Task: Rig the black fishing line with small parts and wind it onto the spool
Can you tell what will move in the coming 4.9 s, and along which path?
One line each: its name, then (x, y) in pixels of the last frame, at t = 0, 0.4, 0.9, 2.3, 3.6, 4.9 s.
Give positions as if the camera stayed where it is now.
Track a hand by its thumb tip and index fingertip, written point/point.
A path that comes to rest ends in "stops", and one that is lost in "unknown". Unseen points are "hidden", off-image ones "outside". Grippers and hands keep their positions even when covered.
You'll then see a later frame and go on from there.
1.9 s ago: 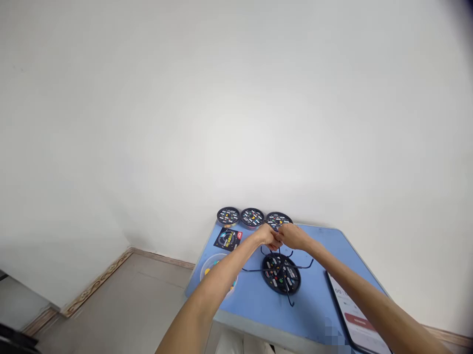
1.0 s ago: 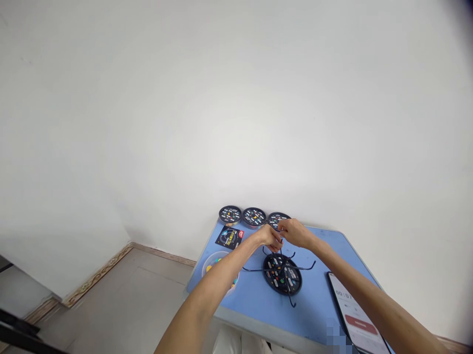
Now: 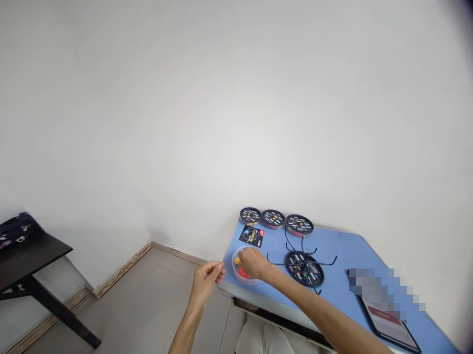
left hand: (226, 262)/(226, 267) (269, 298)/(268, 301) (299, 279)/(302, 271) (304, 263)/(312, 262) (291, 338)/(290, 331) unknown
right hand: (244, 261)/(244, 263) (283, 245)/(283, 253) (316, 254)/(305, 251) (314, 251)/(310, 258) (288, 343)/outside unknown

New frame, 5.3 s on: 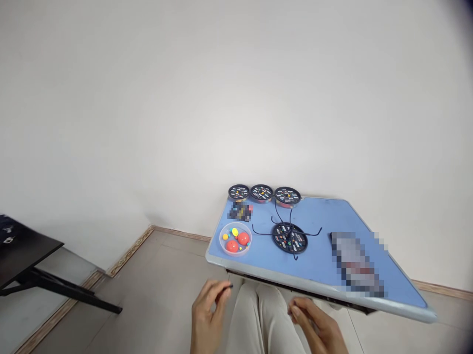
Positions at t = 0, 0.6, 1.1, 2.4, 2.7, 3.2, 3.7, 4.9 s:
small black connector: (231, 286) (233, 242) hidden hidden hidden hidden hidden hidden
bent black rod: (273, 221) (273, 221) (273, 221) (273, 221) (276, 214) (268, 250) (273, 290) (280, 318)
left hand: (227, 290)/(231, 288) (230, 242)/(236, 237) (236, 242)/(242, 241) (282, 238)/(283, 232) (280, 232)/(279, 229) (269, 276)/(268, 260) (261, 313)/(268, 296) (263, 327)/(268, 324)

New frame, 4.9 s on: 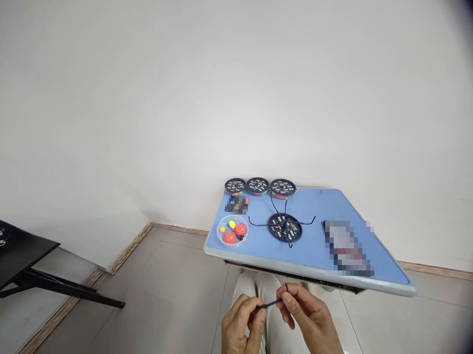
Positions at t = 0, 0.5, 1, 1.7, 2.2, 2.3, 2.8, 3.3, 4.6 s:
bent black rod: (276, 301) hidden hidden (232, 227) hidden hidden hidden hidden hidden
small black connector: (259, 308) (244, 295) (230, 283) (223, 229) hidden hidden hidden hidden hidden

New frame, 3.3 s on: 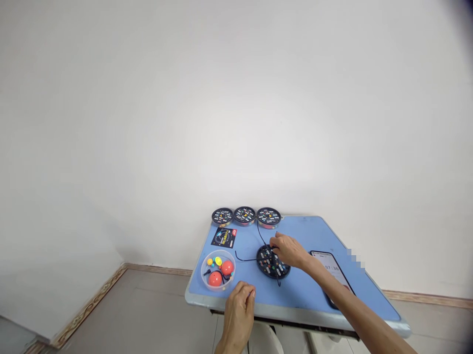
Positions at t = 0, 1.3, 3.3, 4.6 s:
bent black rod: hidden (248, 300) (323, 340) (215, 262)
small black connector: hidden (250, 316) outside (208, 269)
left hand: (253, 288)/(261, 291) (246, 323)/(250, 309) outside (206, 271)/(212, 268)
right hand: (277, 248)/(272, 250) (250, 321)/(252, 330) (321, 326)/(315, 335) (221, 252)/(218, 252)

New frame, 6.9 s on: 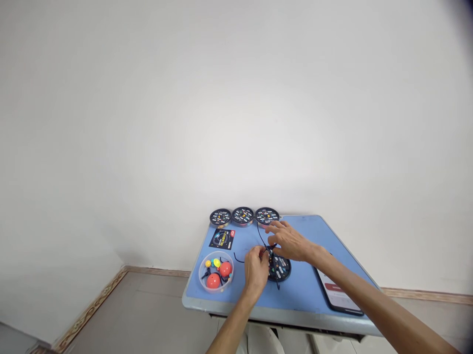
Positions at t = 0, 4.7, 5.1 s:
left hand: (266, 252)/(270, 251) (245, 269)/(249, 269) (266, 261)/(272, 256)
right hand: (276, 247)/(272, 250) (282, 329)/(284, 341) (288, 250)/(284, 252)

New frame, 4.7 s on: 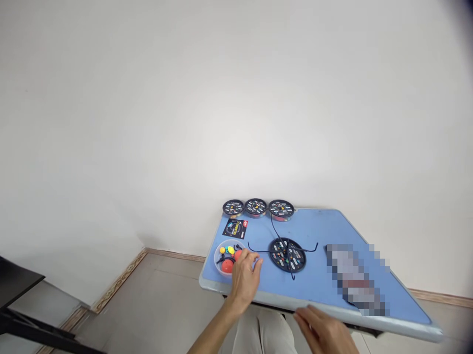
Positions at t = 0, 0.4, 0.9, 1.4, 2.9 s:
long bent black rod: (310, 250) hidden hidden hidden (256, 282)
left hand: (258, 257)/(261, 257) (279, 251)/(285, 247) (284, 252)/(292, 252) (286, 252)/(293, 252) (263, 277)/(266, 283)
right hand: (296, 316)/(297, 327) (303, 242)/(298, 244) (297, 247)/(294, 250) (297, 245)/(294, 251) (262, 276)/(266, 286)

